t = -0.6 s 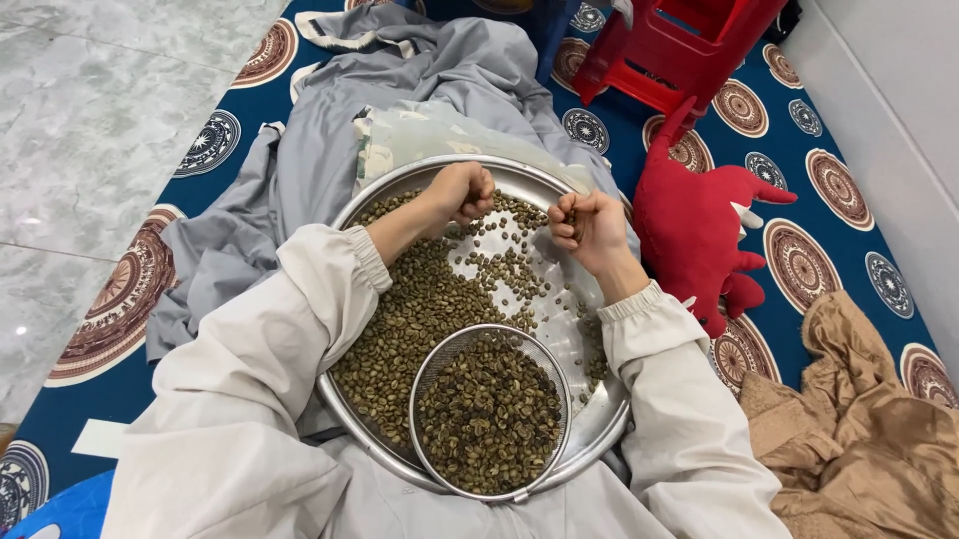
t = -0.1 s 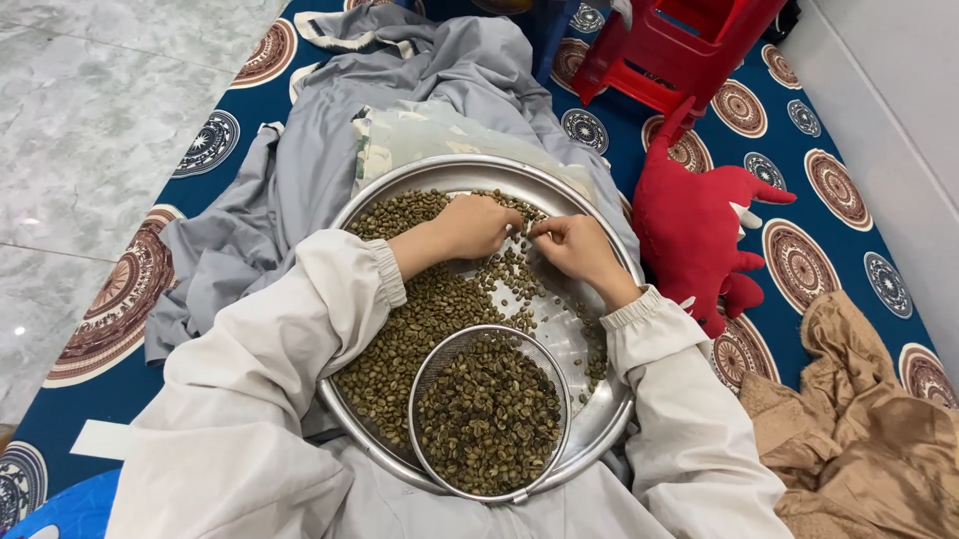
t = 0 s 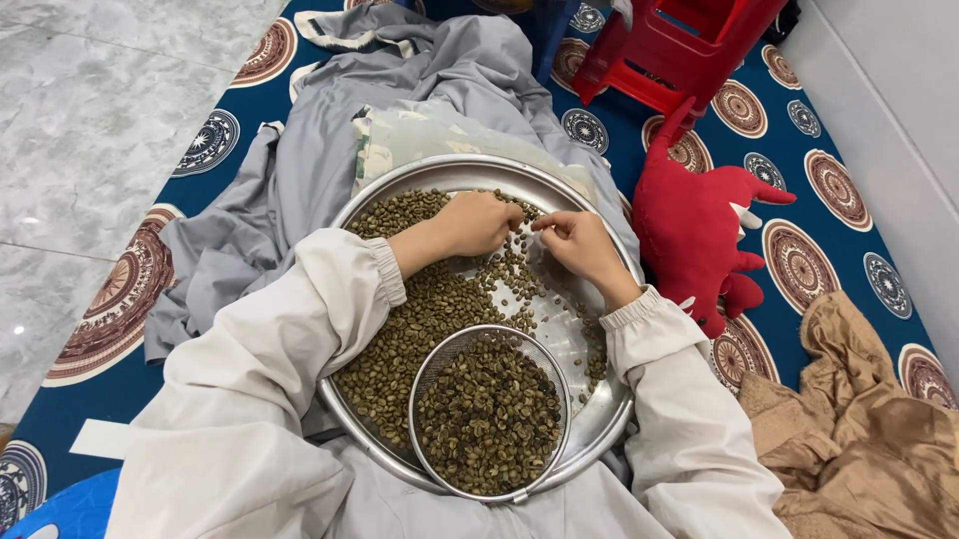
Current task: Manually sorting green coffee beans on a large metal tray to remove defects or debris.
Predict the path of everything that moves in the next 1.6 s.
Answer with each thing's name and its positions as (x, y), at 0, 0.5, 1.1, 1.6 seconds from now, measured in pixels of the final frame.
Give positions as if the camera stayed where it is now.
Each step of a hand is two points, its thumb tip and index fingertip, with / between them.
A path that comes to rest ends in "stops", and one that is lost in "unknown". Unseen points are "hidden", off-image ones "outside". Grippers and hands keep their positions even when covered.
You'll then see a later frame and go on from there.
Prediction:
left hand: (501, 224)/(511, 228) (508, 225)/(501, 224) (496, 217)/(493, 211) (503, 188)/(498, 197)
right hand: (550, 238)/(535, 230) (525, 227)/(524, 219) (553, 212)/(543, 210) (532, 227)/(531, 222)

